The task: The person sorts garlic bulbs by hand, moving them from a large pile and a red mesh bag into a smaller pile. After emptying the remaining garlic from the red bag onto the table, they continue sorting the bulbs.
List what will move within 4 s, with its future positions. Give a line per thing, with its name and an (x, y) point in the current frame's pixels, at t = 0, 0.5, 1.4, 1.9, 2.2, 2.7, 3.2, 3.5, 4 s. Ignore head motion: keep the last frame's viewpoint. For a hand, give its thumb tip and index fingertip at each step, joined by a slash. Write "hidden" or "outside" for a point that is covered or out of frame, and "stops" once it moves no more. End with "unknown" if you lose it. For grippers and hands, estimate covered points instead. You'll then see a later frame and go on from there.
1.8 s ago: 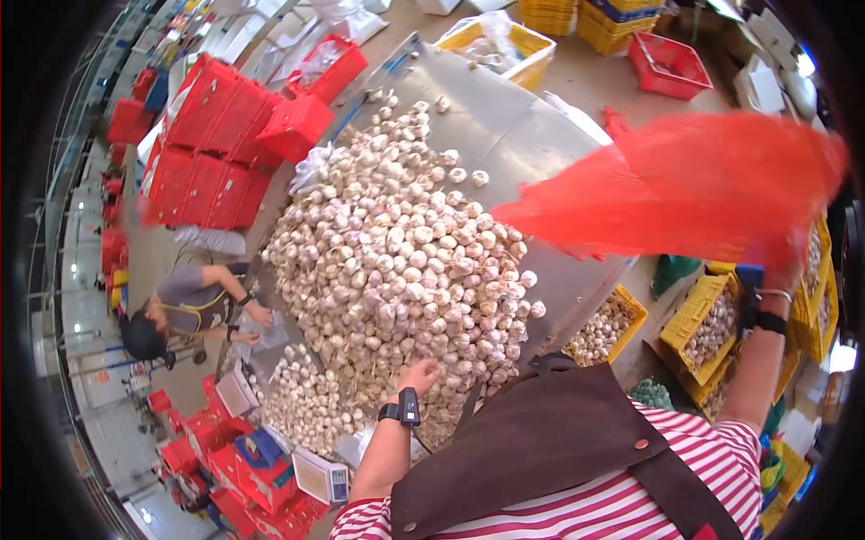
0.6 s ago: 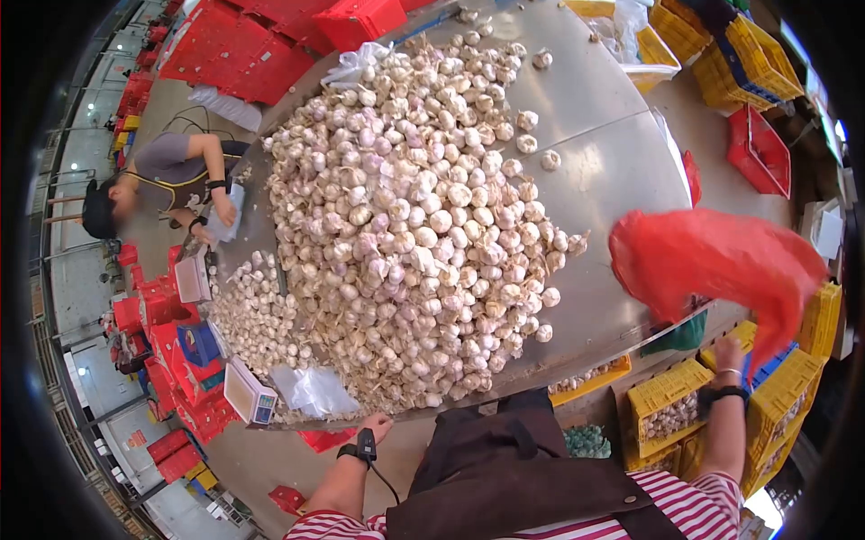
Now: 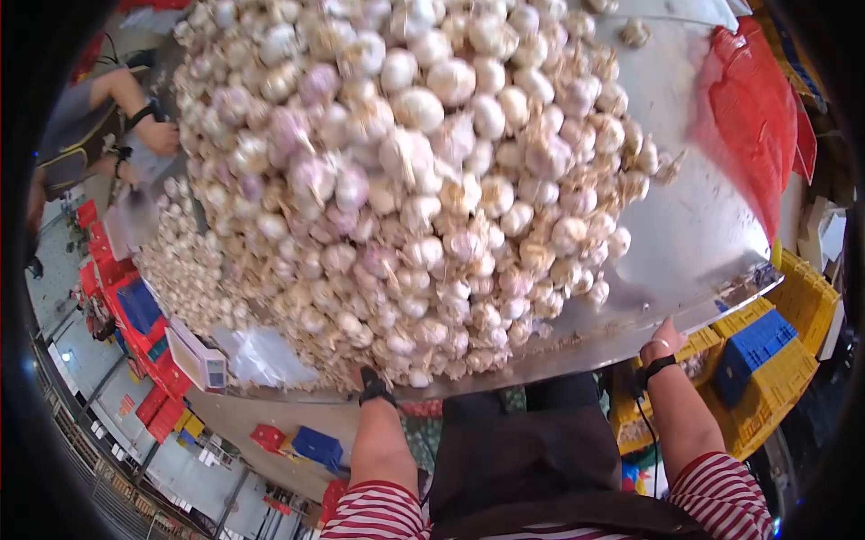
handful of garlic bulbs: hidden hidden hidden hidden hidden hidden (434, 364) (386, 391) (244, 364)
left hand: (366, 354)/(371, 352) (349, 363)/(354, 355) (376, 349)/(370, 339) (365, 383)/(353, 367) (413, 370)/(411, 359) (357, 370)/(358, 360) (433, 389)/(445, 372) (380, 398)/(392, 378) (227, 354)/(235, 351)
right hand: (669, 314)/(675, 323) (683, 309)/(690, 309) (547, 328)/(586, 339) (495, 398)/(506, 387) (458, 338)/(471, 328) (465, 356)/(467, 313) (412, 314)/(415, 304) (410, 321)/(427, 317) (263, 344)/(262, 331)

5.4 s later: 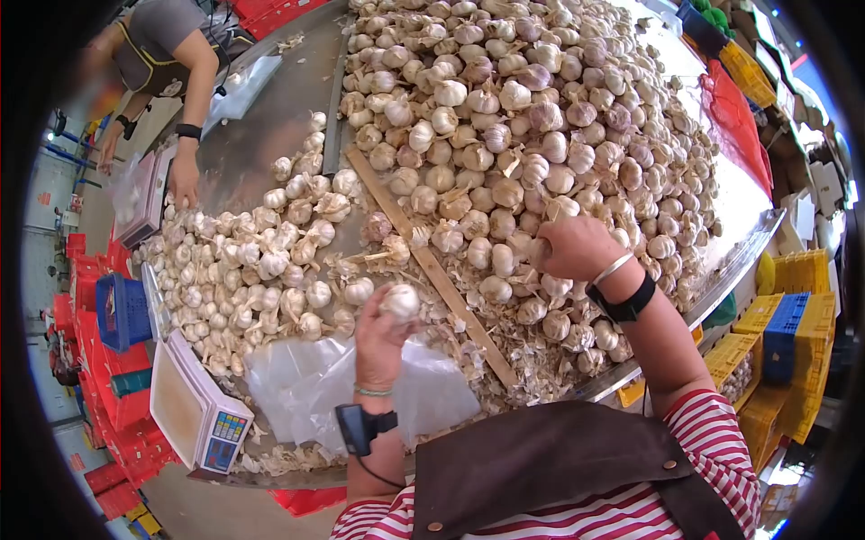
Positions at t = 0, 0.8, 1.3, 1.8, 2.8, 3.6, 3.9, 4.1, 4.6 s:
small pile of garlic bulbs: (236, 267) (236, 267) (238, 271) (211, 248) (211, 207) (205, 217) (218, 190) stops
garlic bulb: (538, 251) (338, 234) hidden hidden hidden hidden hidden hidden hidden
garlic bulb: hidden hidden (513, 301) (564, 322) hidden hidden hidden hidden hidden
left hand: (395, 312)/(393, 283) (426, 322)/(393, 290) (369, 293)/(357, 262) (242, 220)/(219, 204) (238, 180)/(207, 179) (236, 213)/(221, 204) (362, 265)/(354, 245) (435, 322)/(430, 301) (564, 271)/(568, 256)
right hand: (542, 250)/(552, 248) (394, 226)/(398, 207) (506, 314)/(498, 296) (554, 340)/(552, 318) (610, 350)/(623, 336) (599, 344)/(619, 318) (601, 347)/(617, 324) (607, 352)/(618, 334) (700, 361)/(692, 356)

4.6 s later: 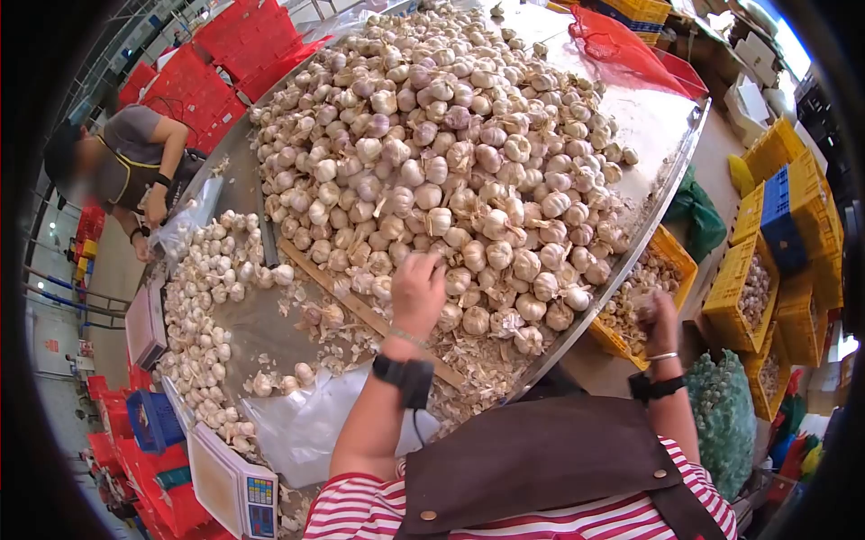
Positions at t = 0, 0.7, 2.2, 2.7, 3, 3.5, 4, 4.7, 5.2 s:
handful of garlic bulbs: hidden (456, 306) (359, 290) hidden hidden hidden hidden hidden hidden
garlic bulb: hidden hidden hidden (424, 192) (444, 175) hidden hidden hidden hidden
handful of garlic bulbs: hidden hidden hidden hidden hidden (390, 248) (381, 290) (394, 329) (226, 327)
left hand: (441, 269)/(438, 255) (435, 266)/(467, 270) (333, 293)/(372, 274) (301, 236)/(284, 225) (373, 215)/(364, 197) (410, 248)/(392, 243) (363, 272)/(385, 261) (370, 310)/(432, 293) (222, 331)/(221, 330)
right hand: (657, 291)/(649, 290) (482, 240)/(482, 222) (366, 299)/(350, 271) (438, 206)/(423, 192) (445, 154)/(430, 169) (450, 238)/(456, 237) (454, 246)/(459, 245) (392, 328)/(374, 294) (416, 211)/(406, 192)

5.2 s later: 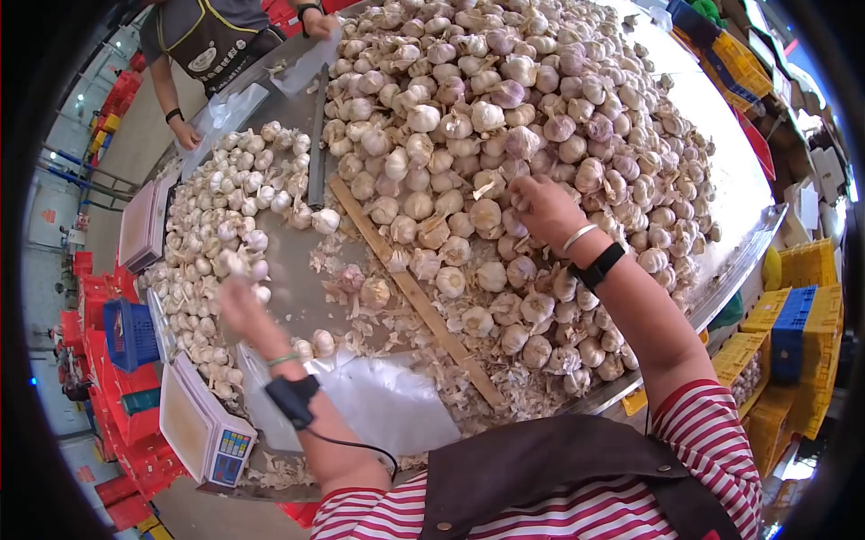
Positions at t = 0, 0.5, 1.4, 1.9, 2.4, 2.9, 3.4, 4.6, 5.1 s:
garlic bulb: hidden (462, 283) (298, 289) hidden hidden hidden hidden hidden hidden
handful of garlic bulbs: hidden hidden hidden (483, 320) (477, 341) (470, 367) (419, 363) (602, 386) hidden
left hand: (238, 280)/(236, 275) (469, 290)/(456, 270) (274, 271)/(287, 260) (493, 329)/(488, 305) (495, 293)/(496, 267) (468, 349)/(498, 335) (362, 349)/(415, 321) (609, 360)/(615, 368) (298, 264)/(296, 256)
right hand: (523, 212)/(517, 184) (570, 281)/(559, 267) (555, 321)/(541, 291) (570, 283)/(555, 246) (515, 280)/(518, 271) (489, 364)/(478, 318) (491, 355)/(492, 291) (608, 399)/(622, 349) (728, 337)/(746, 323)

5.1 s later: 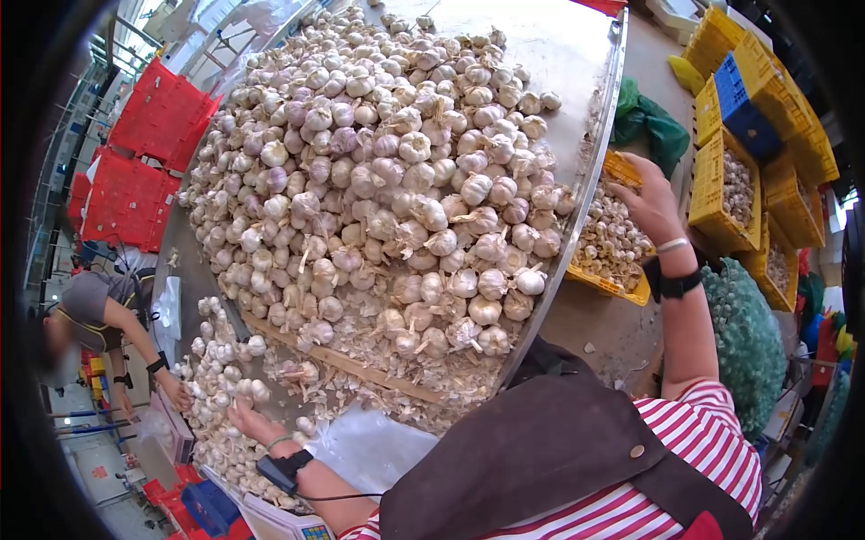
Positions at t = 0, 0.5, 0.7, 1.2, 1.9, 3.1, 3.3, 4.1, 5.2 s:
garlic bulb: hidden (477, 172) (527, 157) hidden hidden hidden hidden hidden hidden
handful of garlic bulbs: hidden hidden hidden (422, 321) (468, 356) (445, 345) (442, 343) (306, 413) (235, 415)
left hand: (239, 387)/(239, 382) (496, 327)/(496, 302) (496, 320)/(494, 301) (408, 295)/(416, 282) (473, 316)/(492, 307) (469, 346)/(468, 339) (451, 355)/(439, 340) (280, 417)/(288, 392) (243, 417)/(235, 420)
right hand: (614, 186)/(628, 153) (500, 196)/(471, 177) (524, 176)/(519, 140) (639, 172)/(635, 170) (493, 247)/(482, 223) (491, 297)/(484, 302) (495, 319)/(486, 309) (452, 337)/(436, 306) (405, 402)/(396, 371)

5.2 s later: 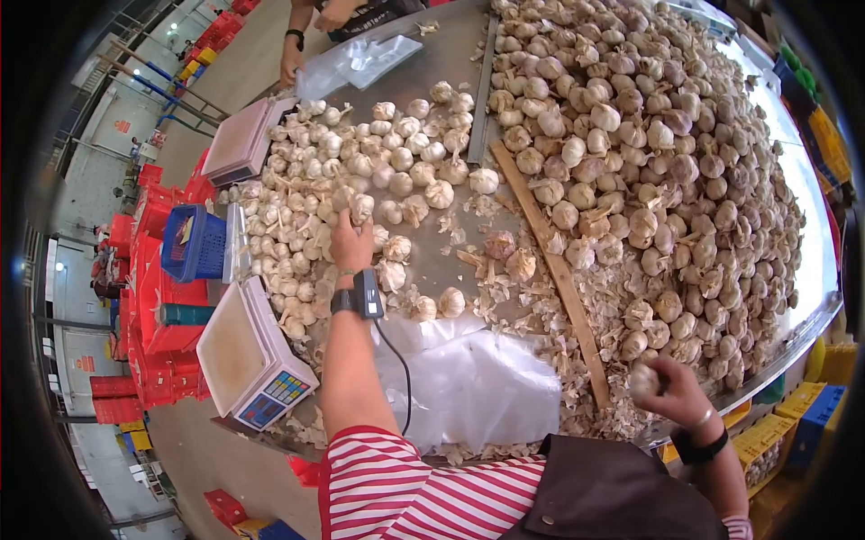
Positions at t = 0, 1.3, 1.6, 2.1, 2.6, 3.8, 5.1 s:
garlic bulb: (643, 382) (712, 447) hidden hidden hidden hidden hidden
garlic bulb: hidden hidden hidden (699, 357) (676, 386) hidden (676, 390)
garlic bulb: hidden hidden hidden (731, 346) (728, 364) hidden hidden
left hand: (370, 219)/(352, 212) (686, 446)/(693, 423) (687, 379)/(696, 366) (697, 373)/(698, 346) (681, 358)/(689, 369) (668, 317)/(679, 298) (680, 352)/(682, 383)
right hand: (636, 403)/(642, 369) (715, 453)/(724, 427) (758, 432)/(772, 422) (728, 358)/(735, 343) (739, 363)/(729, 347) (810, 324)/(799, 313) (734, 401)/(737, 345)

